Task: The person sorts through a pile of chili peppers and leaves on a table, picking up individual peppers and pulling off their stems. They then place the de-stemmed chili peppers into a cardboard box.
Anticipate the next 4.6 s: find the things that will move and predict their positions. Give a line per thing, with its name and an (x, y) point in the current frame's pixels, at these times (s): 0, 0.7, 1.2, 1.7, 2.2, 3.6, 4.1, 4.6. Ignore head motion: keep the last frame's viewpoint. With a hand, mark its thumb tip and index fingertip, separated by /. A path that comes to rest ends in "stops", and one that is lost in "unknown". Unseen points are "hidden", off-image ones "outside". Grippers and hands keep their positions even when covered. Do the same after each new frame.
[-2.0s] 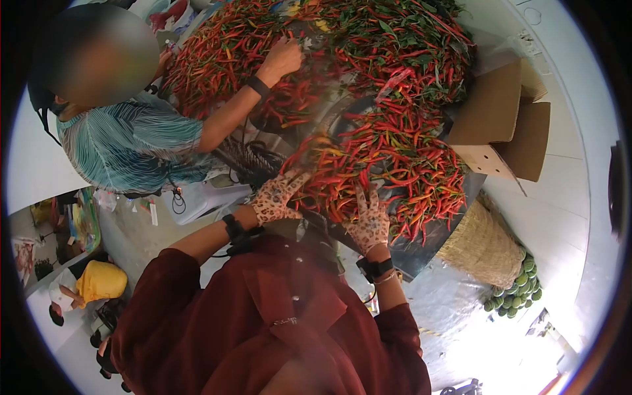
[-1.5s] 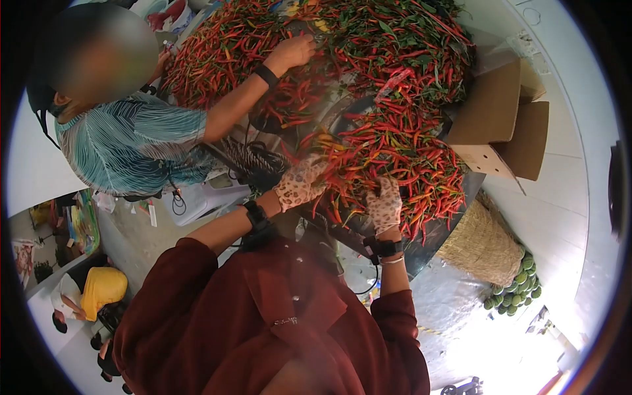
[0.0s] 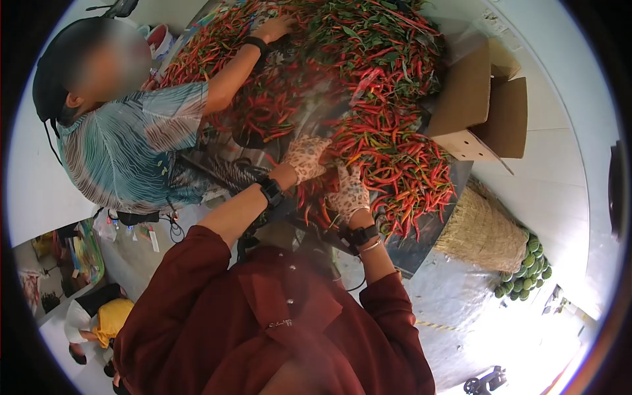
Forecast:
bunch of red and orange chili peppers: (344, 156) (394, 180) (442, 195) (447, 185) stops
left hand: (324, 170)/(328, 139) (365, 182)/(368, 165) (416, 190)/(424, 172) (393, 154)/(399, 149) (379, 151)/(383, 139) (296, 185)/(302, 177) (325, 185)/(330, 177) (401, 177)/(400, 170)
right hand: (331, 194)/(343, 161) (380, 192)/(383, 178) (434, 191)/(446, 177) (436, 212)/(448, 201) (426, 210)/(436, 200) (415, 206)/(417, 198) (416, 195)/(423, 180) (422, 186)/(428, 170)

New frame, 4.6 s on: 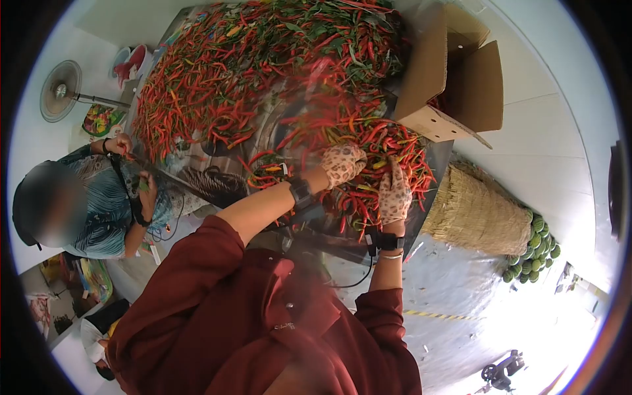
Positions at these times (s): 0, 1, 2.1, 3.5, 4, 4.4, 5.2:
left hand: (364, 167)/(364, 160) (347, 139)/(350, 136) (299, 142)/(307, 140) (283, 225)/(297, 210) (275, 207)/(282, 202) (259, 198)/(267, 191) (272, 212)/(279, 194)
right hand: (388, 174)/(394, 156) (388, 175)/(394, 159) (327, 186)/(331, 165) (321, 193)/(328, 185) (333, 206)/(341, 196) (291, 193)/(300, 186) (357, 190)/(363, 184)

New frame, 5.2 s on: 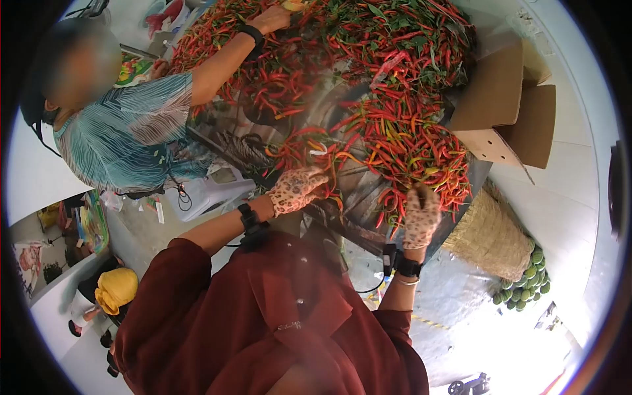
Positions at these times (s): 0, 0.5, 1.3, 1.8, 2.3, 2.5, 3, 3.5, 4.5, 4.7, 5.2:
red chili pepper: hidden hidden (309, 130) (314, 128) (327, 108) (401, 136) hidden hidden hidden hidden hidden
red chili pepper with green stem: hidden hidden (350, 147) (370, 162) (451, 173) hidden hidden hidden hidden hidden hidden
left hand: (314, 194)/(325, 178) (310, 183)/(317, 176) (287, 135)/(289, 121) (303, 129)/(306, 117) (319, 118)/(322, 110) (389, 147)/(392, 135) (285, 151)/(290, 142) (280, 154)/(282, 132) (280, 147)/(287, 138) (276, 147)/(281, 136) (286, 150)/(296, 138)
right hand: (411, 192)/(417, 187) (337, 211)/(345, 199) (355, 160)/(353, 147) (374, 168)/(378, 153) (443, 174)/(461, 163) (443, 187)/(458, 176) (410, 183)/(415, 173) (342, 174)/(351, 159) (357, 178)/(353, 163) (357, 178)/(355, 164) (338, 169)/(343, 155)

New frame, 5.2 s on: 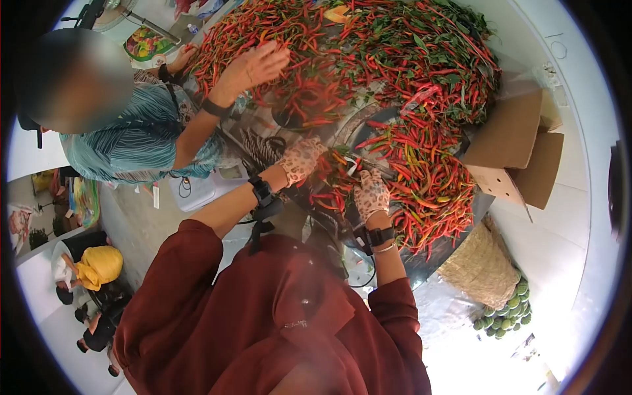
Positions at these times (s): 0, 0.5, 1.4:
small red chili pepper: (357, 178) (387, 189) hidden
left hand: (311, 159)/(322, 149) (325, 156)/(328, 143) (337, 191)/(345, 177)
right hand: (358, 185)/(364, 173) (388, 197)/(396, 185) (373, 201)/(372, 191)

